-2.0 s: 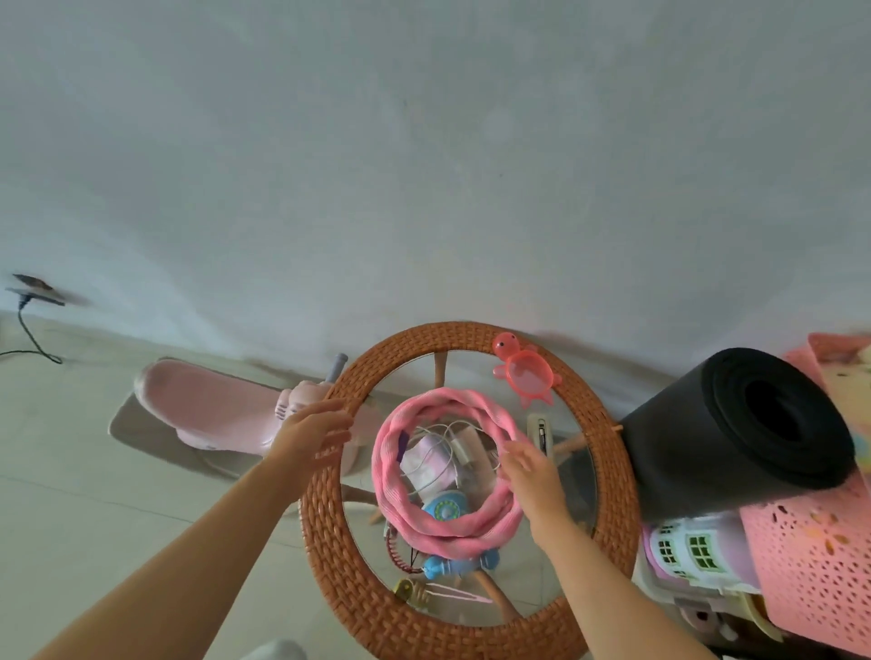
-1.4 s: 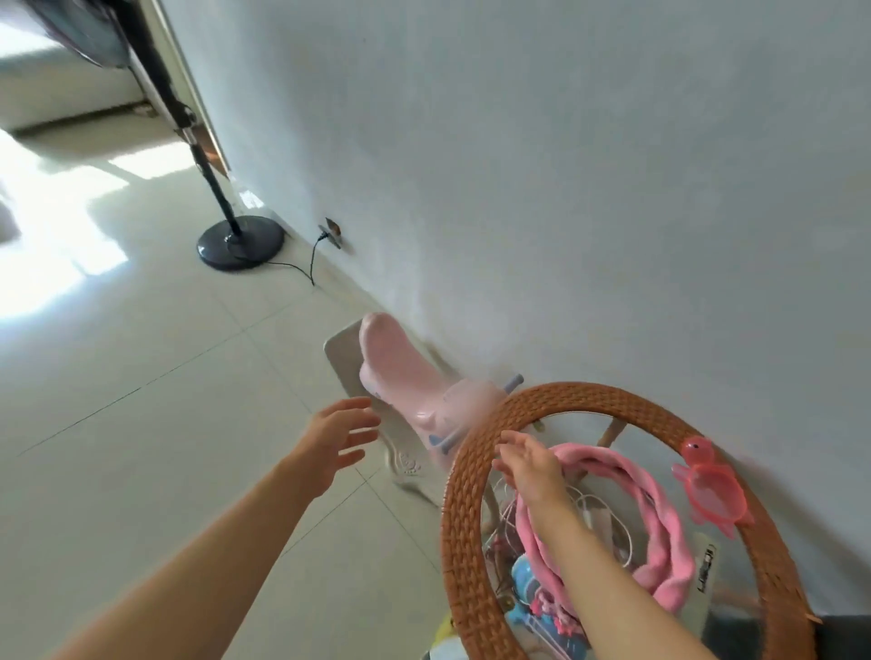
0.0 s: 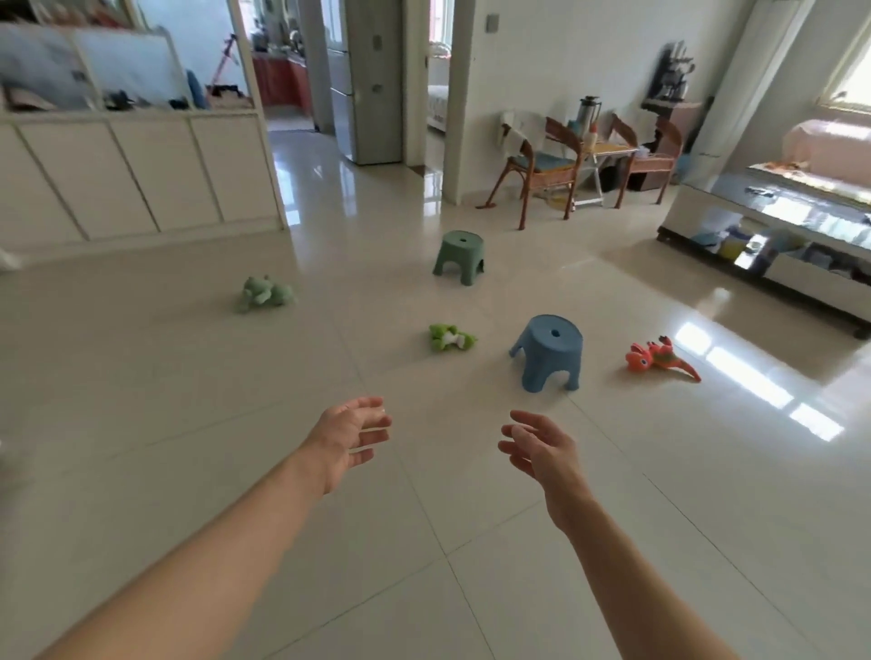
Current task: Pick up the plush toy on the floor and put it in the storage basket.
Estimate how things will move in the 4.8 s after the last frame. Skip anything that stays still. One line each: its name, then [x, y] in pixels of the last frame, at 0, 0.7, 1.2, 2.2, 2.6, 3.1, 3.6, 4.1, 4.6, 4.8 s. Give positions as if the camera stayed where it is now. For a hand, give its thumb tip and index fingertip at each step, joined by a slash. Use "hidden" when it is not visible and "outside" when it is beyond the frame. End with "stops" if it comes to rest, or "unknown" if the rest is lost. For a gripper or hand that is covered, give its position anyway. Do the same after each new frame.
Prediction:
pale green teddy bear: [264, 293] [264, 293] [264, 293] [264, 293] [264, 293] [264, 293] [264, 293] [263, 292] [265, 288] [264, 265]
left hand: [379, 411]/[387, 404] [232, 307]/[235, 300] [196, 256]/[199, 250] [188, 183]/[189, 180] [198, 177]/[199, 174] [219, 183]/[220, 182] [237, 226]/[240, 229] [248, 274]/[250, 275] [255, 269]/[258, 270] [259, 240]/[263, 248]
right hand: [511, 428]/[505, 416] [331, 307]/[327, 300] [286, 255]/[282, 251] [251, 185]/[250, 184] [249, 183]/[248, 184] [260, 185]/[259, 187] [267, 218]/[266, 218] [268, 262]/[267, 262] [275, 264]/[275, 265] [278, 253]/[282, 260]

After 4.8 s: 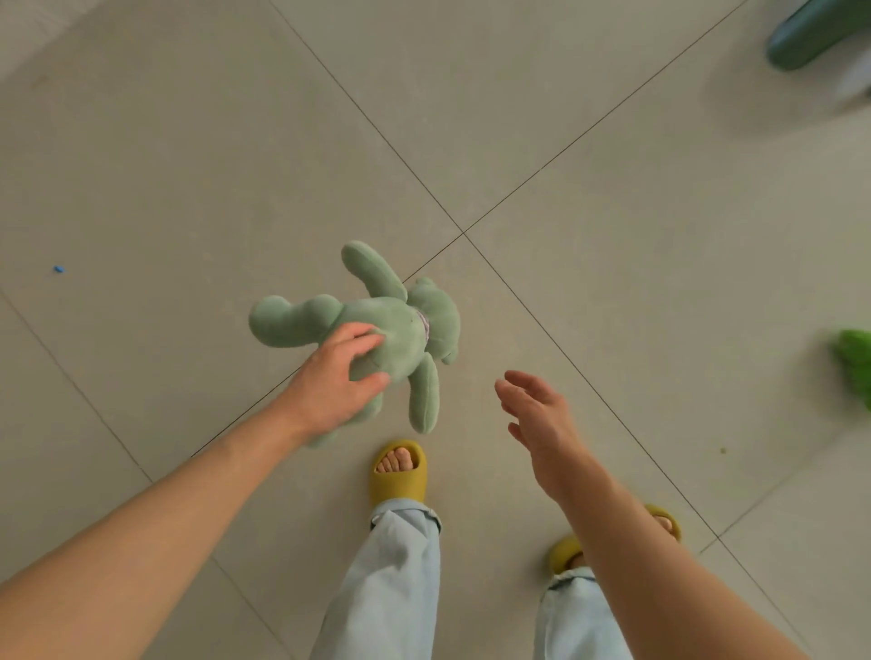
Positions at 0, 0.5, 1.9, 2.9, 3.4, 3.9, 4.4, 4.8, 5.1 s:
pale green teddy bear: [381, 335] [648, 297] outside outside outside outside outside outside outside
fuzzy green dinosaur plush: [856, 365] [856, 365] [856, 365] [856, 365] [856, 365] [865, 370] outside outside outside
left hand: [397, 371]/[391, 334] [803, 446]/[846, 392] unknown
right hand: [493, 381]/[498, 373] outside unknown

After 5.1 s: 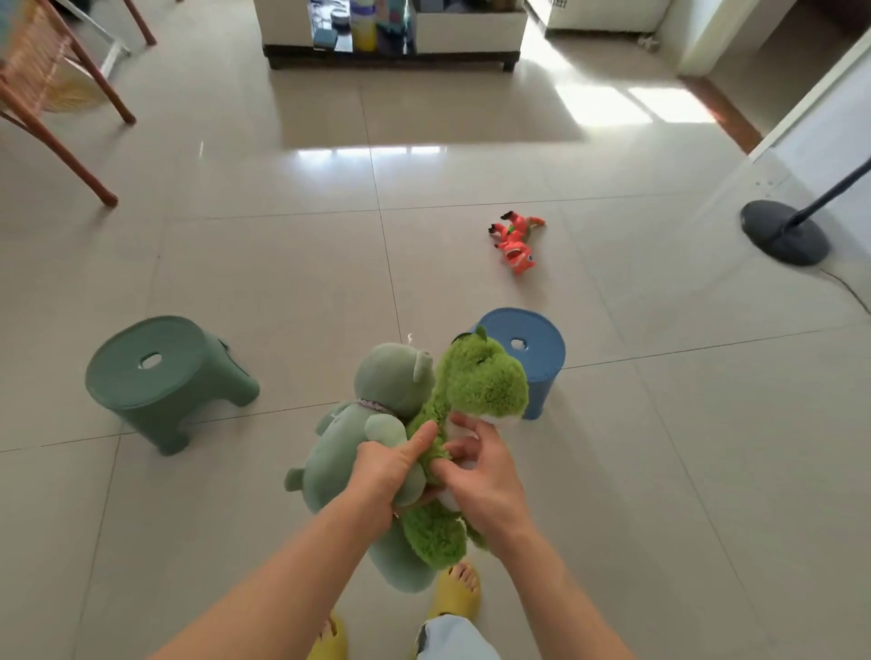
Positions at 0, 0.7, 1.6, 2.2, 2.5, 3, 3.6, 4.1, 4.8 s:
pale green teddy bear: [361, 435] [338, 350] [379, 161] [392, 71] [426, 44] [473, 33] [498, 80] [479, 163] [487, 159]
fuzzy green dinosaur plush: [456, 429] [440, 357] [444, 200] [444, 119] [468, 95] [502, 85] [511, 126] [489, 198] [496, 197]
red-orange toy T-rex: [514, 240] [514, 240] [514, 240] [514, 240] [514, 240] [514, 240] [514, 240] [514, 240] [531, 224]
left hand: [441, 424]/[428, 447] [415, 349]/[397, 356] [427, 167]/[415, 179] [428, 83]/[418, 93] [459, 55]/[449, 64] [498, 48]/[487, 55] [512, 97]/[503, 98] [490, 177]/[482, 178] [500, 172]/[485, 176]
right hand: [431, 459]/[443, 414] [487, 402]/[506, 355] [538, 195]/[551, 188] [514, 118]/[527, 119] [540, 92]/[548, 89] [560, 92]/[570, 101] [545, 136]/[546, 136] [513, 211]/[514, 206] [525, 211]/[528, 204]

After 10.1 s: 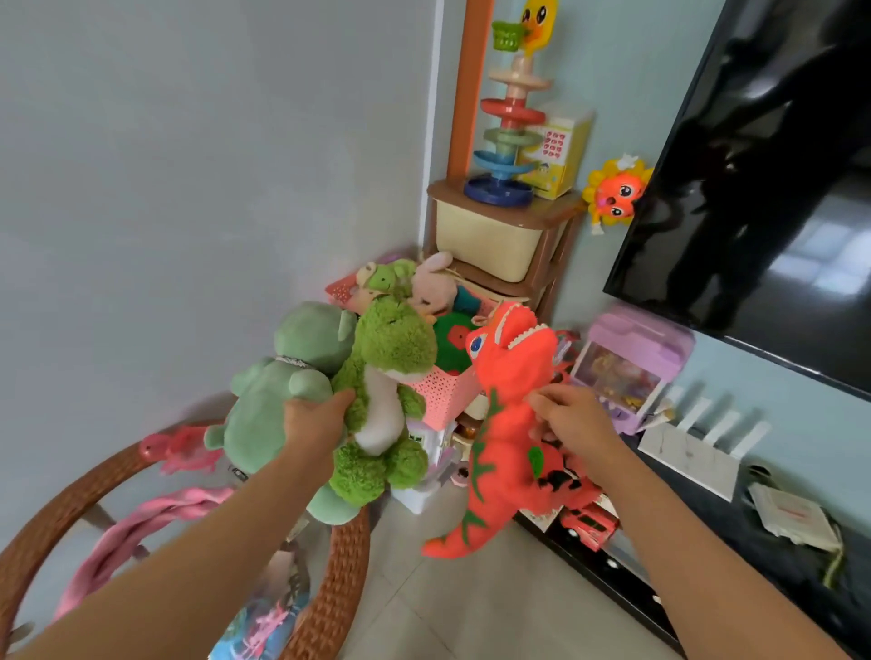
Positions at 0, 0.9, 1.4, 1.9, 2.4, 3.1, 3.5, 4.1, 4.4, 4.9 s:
pale green teddy bear: [282, 391] [378, 222] [431, 266] [415, 278] [372, 248] [358, 268] [351, 284] [366, 263] [371, 279] [397, 257]
fuzzy green dinosaur plush: [380, 397] [439, 278] [437, 321] [436, 335] [424, 325] stops
red-orange toy T-rex: [506, 433] [544, 311] [514, 306] [509, 297] [482, 258] [447, 266] [451, 283] [457, 300] stops
left hand: [353, 386]/[337, 402] [419, 272]/[401, 257] [432, 266]/[417, 260] [432, 287]/[412, 293] [386, 246]/[372, 252] [393, 276]/[377, 249] [360, 291]/[357, 251] [381, 261]/[359, 244] [391, 277]/[364, 244] [413, 228]/[386, 228]
right hand: [531, 400]/[524, 414] [552, 287]/[554, 289] [524, 283]/[524, 285] [513, 269]/[519, 271] [473, 223]/[477, 232] [451, 232]/[451, 235] [459, 265]/[463, 266] [453, 271]/[457, 271] stops

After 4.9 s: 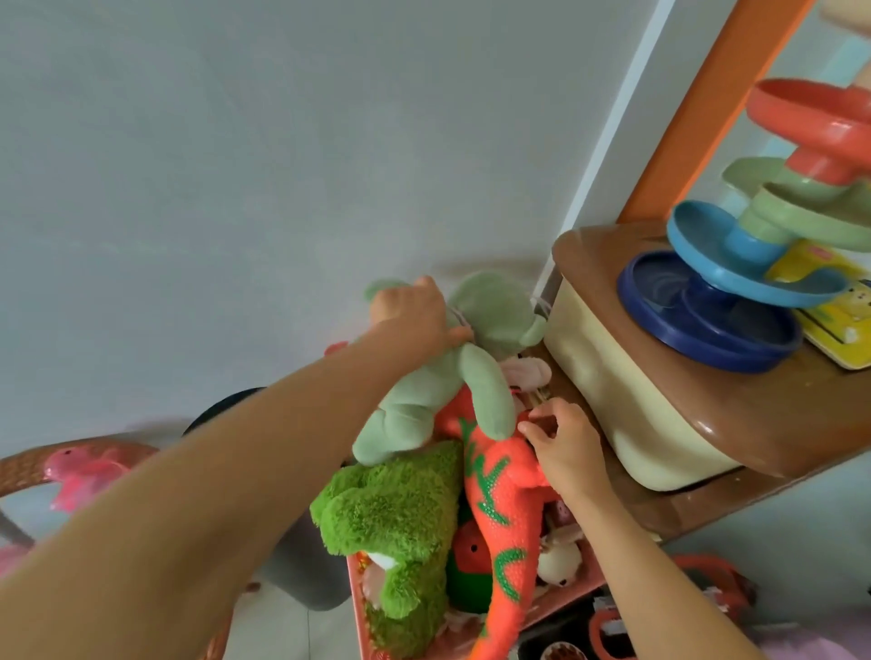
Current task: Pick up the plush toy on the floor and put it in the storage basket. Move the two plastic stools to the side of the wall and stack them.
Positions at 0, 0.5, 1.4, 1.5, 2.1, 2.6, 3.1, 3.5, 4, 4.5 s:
pale green teddy bear: [438, 351] [412, 352] [425, 346] [409, 352] [409, 352] [409, 352] hidden hidden hidden hidden
red-orange toy T-rex: [504, 490] [498, 492] [483, 490] [486, 488] [486, 488] [486, 488] hidden hidden hidden hidden
left hand: [470, 324]/[426, 305] [406, 391]/[425, 317] [430, 358]/[426, 306] [427, 357]/[424, 304] [199, 537]/[170, 478] outside unknown
right hand: [520, 421]/[529, 416] [493, 550]/[577, 433] [485, 451]/[550, 398] [492, 426]/[536, 375] [311, 486]/[333, 412] outside unknown

